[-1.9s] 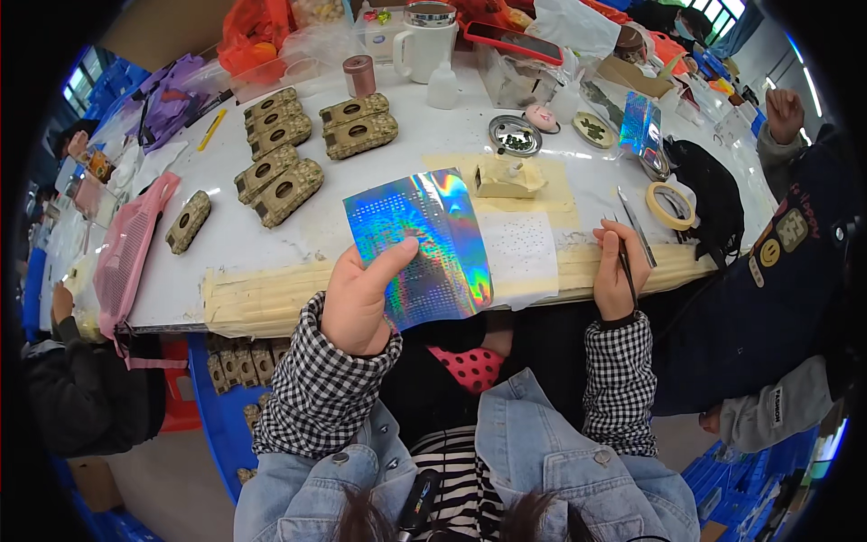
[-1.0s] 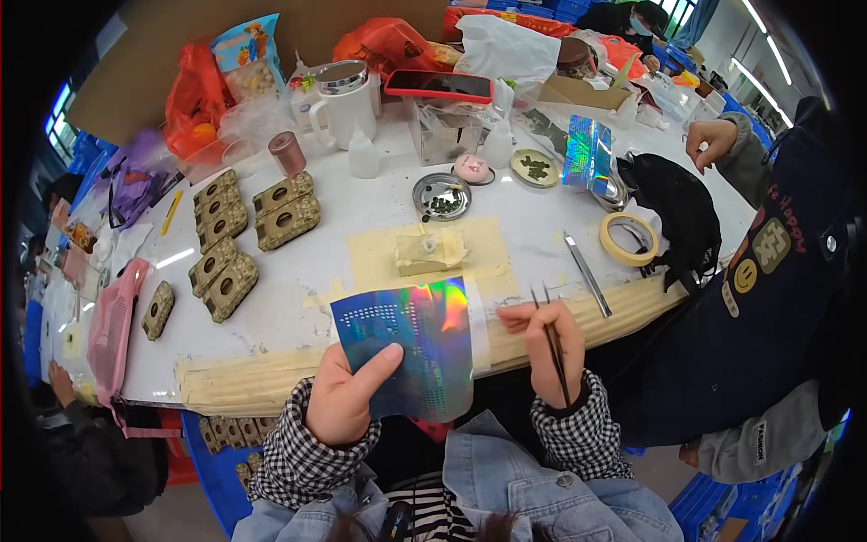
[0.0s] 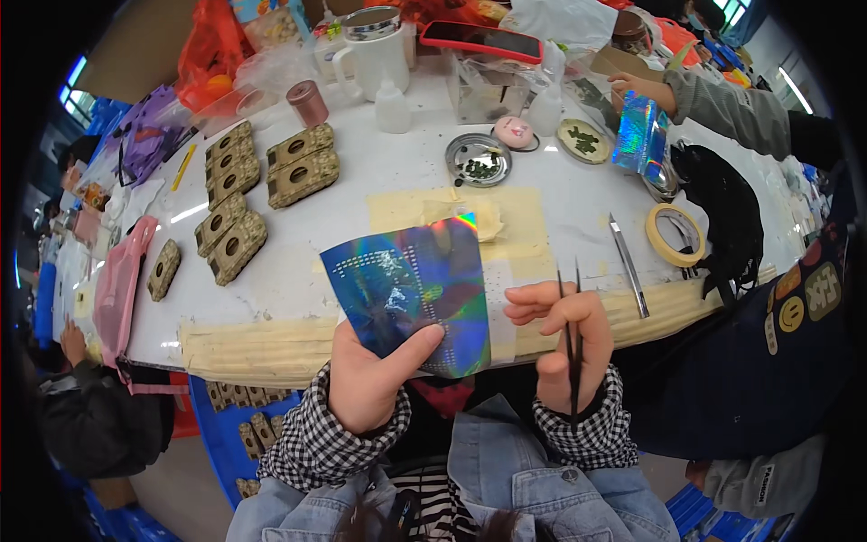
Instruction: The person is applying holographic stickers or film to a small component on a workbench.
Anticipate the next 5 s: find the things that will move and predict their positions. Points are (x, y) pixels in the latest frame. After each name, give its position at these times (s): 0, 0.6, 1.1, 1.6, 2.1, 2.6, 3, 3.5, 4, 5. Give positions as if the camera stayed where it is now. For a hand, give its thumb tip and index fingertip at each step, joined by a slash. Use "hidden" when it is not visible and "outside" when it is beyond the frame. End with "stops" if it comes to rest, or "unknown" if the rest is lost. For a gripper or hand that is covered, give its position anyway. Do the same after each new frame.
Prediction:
holographic sticker sheet: (412, 294) (418, 291) (417, 300) (415, 300) (410, 302) (409, 303) (409, 302) (409, 300) (386, 290) (379, 290)
black tweezers: (573, 346) (537, 392) (526, 389) (526, 387) (526, 388) (506, 399) (508, 403) (508, 401) (548, 395) (570, 386)
left hand: (436, 330)/(431, 297) (441, 322)/(434, 292) (442, 335)/(434, 297) (443, 335)/(434, 298) (442, 338)/(430, 301) (442, 335)/(437, 300) (441, 334)/(437, 300) (441, 333)/(434, 297) (407, 322)/(405, 283) (399, 323)/(393, 281)
right hand: (535, 371)/(544, 321) (482, 386)/(494, 347) (470, 376)/(473, 342) (472, 369)/(471, 339) (475, 361)/(472, 335) (464, 375)/(461, 348) (464, 379)/(459, 352) (465, 380)/(459, 351) (495, 380)/(498, 352) (518, 368)/(525, 335)

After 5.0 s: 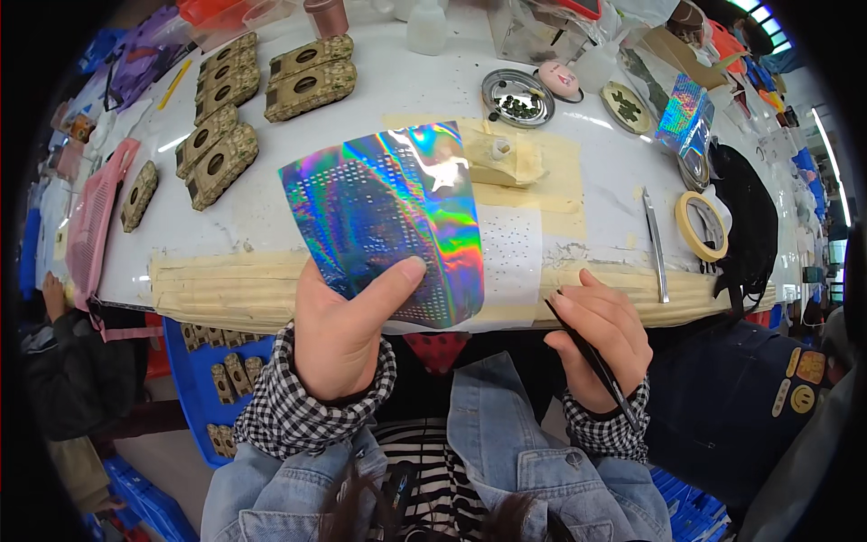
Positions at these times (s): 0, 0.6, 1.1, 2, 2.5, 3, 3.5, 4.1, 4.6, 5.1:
holographic sticker sheet: (392, 224) (422, 242) (421, 241) (425, 241) (425, 239) (425, 238) (428, 237) (407, 226) (397, 217) (409, 221)
black tweezers: (593, 363) (547, 360) (550, 360) (554, 363) (554, 361) (545, 362) (526, 372) (576, 366) (567, 362) (592, 362)
left hand: (413, 266)/(409, 214) (455, 281)/(448, 235) (456, 287)/(449, 243) (457, 285)/(441, 230) (457, 279)/(443, 223) (456, 280)/(443, 226) (458, 277)/(445, 224) (426, 264)/(424, 217) (414, 259)/(419, 213) (422, 263)/(418, 215)
right hand: (537, 334)/(555, 299) (483, 335)/(490, 301) (484, 335)/(493, 299) (488, 339)/(497, 301) (487, 339)/(497, 301) (483, 334)/(488, 299) (473, 332)/(481, 299) (515, 334)/(530, 304) (528, 317)/(536, 295) (543, 328)/(557, 301)

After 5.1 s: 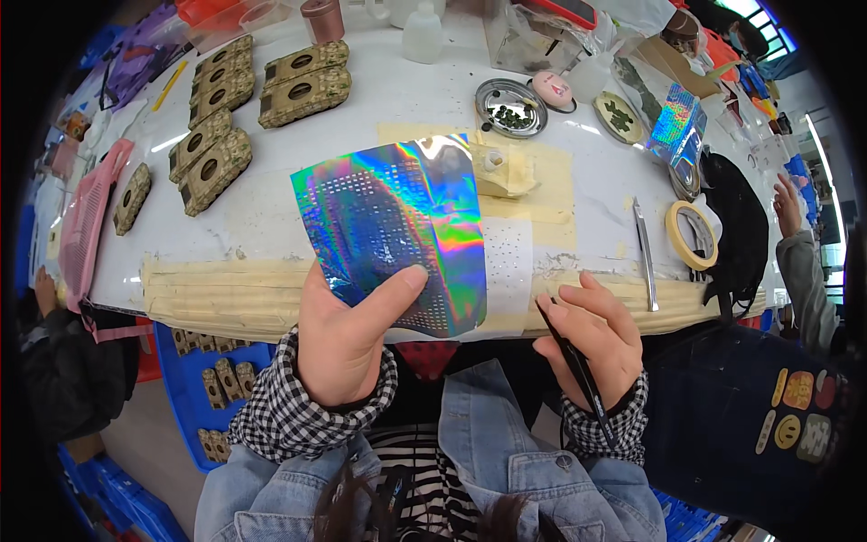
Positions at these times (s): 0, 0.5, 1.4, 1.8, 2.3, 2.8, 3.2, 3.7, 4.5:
holographic sticker sheet: (398, 233) (417, 250) stops
black tweezers: (577, 370) (533, 373) (543, 364) (545, 364) (541, 367) (539, 367) (520, 375) (514, 378) (526, 382)
left hand: (411, 275)/(408, 226) (444, 291)/(438, 241) (445, 293)/(432, 245) (445, 289)/(432, 238) (441, 283)/(426, 233) stops
right hand: (530, 337)/(544, 311) (475, 344)/(478, 311) (477, 342)/(483, 302) (475, 346)/(483, 306) (470, 353)/(477, 311) (470, 347)/(477, 306) (464, 345)/(472, 309) (460, 350)/(467, 313) (469, 352)/(479, 317)

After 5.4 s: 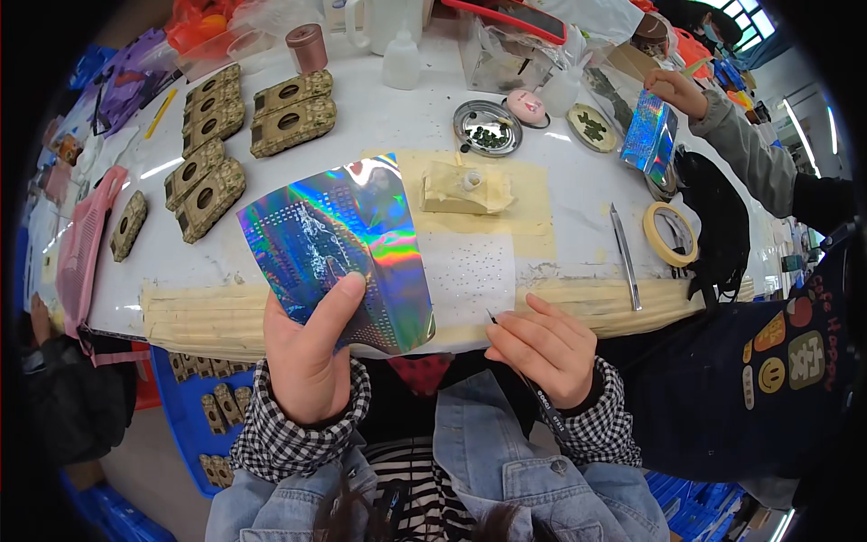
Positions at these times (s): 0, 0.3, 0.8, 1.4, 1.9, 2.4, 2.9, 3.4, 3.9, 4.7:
holographic sticker sheet: (344, 252) (345, 252) (341, 254) (360, 253) (410, 272) (400, 273) (401, 274) (402, 277) (402, 276) (376, 266)
black tweezers: (527, 375) (529, 373) (520, 380) (570, 355) (508, 382) (506, 382) (512, 381) (502, 386) (499, 386) (547, 379)
left hand: (346, 281)/(337, 244) (342, 284)/(334, 244) (340, 283)/(332, 242) (371, 281)/(356, 246) (421, 299)/(401, 251) (424, 303)/(402, 252) (425, 301)/(406, 255) (425, 300)/(405, 250) (424, 299)/(403, 247) (389, 288)/(381, 247)
right hand: (489, 352)/(497, 328) (494, 349)/(500, 325) (497, 349)/(498, 327) (515, 336)/(526, 299) (449, 368)/(454, 330) (447, 364)/(452, 326) (450, 360)/(454, 320) (446, 366)/(450, 327) (445, 365)/(449, 327) (493, 362)/(501, 329)

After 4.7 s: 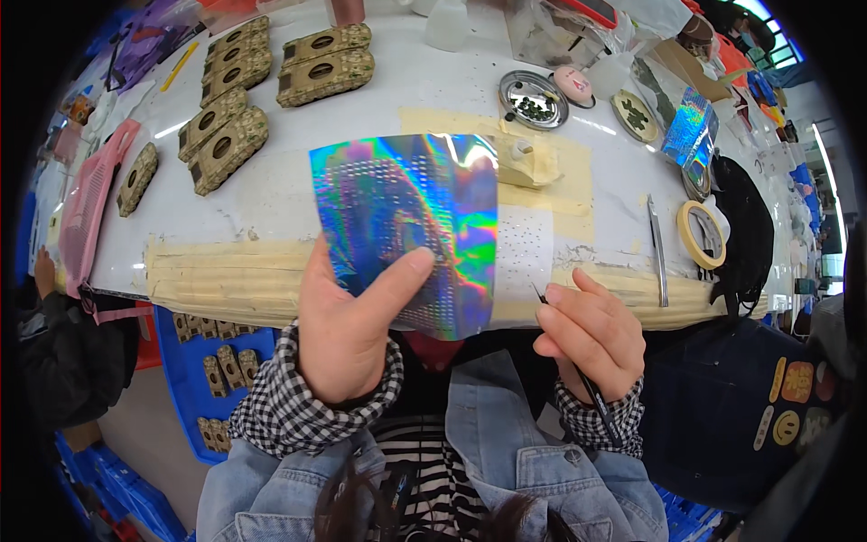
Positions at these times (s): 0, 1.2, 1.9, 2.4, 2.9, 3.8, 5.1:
holographic sticker sheet: (410, 230) (429, 229) (444, 238) (439, 240) (442, 243) (440, 243) (422, 228)
black tweezers: (578, 369) (603, 369) (546, 364) (544, 365) (543, 368) (540, 369) (585, 380)
left hand: (424, 256)/(416, 210) (438, 251)/(433, 208) (464, 272)/(443, 213) (462, 275)/(442, 217) (463, 273)/(446, 220) (463, 274)/(444, 219) (435, 252)/(429, 209)
right hand: (522, 345)/(537, 311) (541, 346)/(555, 309) (487, 344)/(494, 302) (486, 338)/(491, 300) (484, 343)/(490, 305) (485, 341)/(490, 305) (528, 357)/(545, 321)

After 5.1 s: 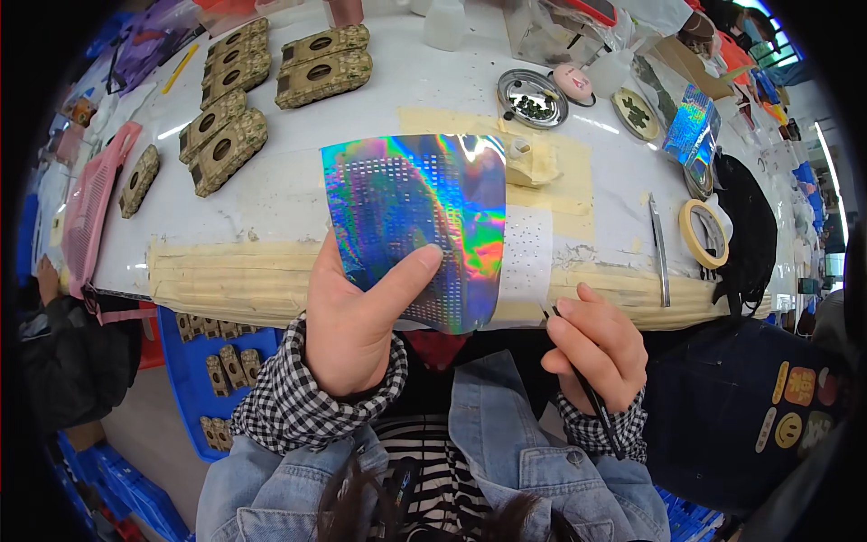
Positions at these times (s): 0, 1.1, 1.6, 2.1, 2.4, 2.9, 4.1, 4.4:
holographic sticker sheet: (419, 228) (431, 243) (431, 244) (430, 241) (429, 239) (402, 222) (431, 240) (429, 241)
black tweezers: (584, 381) (545, 363) (539, 367) (534, 370) (567, 372) (559, 366) (537, 363) (548, 361)
left hand: (431, 252)/(425, 209) (455, 276)/(441, 223) (455, 278)/(443, 228) unknown
right hand: (526, 357)/(543, 321) (480, 337)/(489, 292) (475, 340)/(484, 296) (476, 341)/(483, 301) (501, 348)/(516, 306) (520, 335)/(530, 306) (475, 341)/(485, 298) (485, 337)/(493, 291)

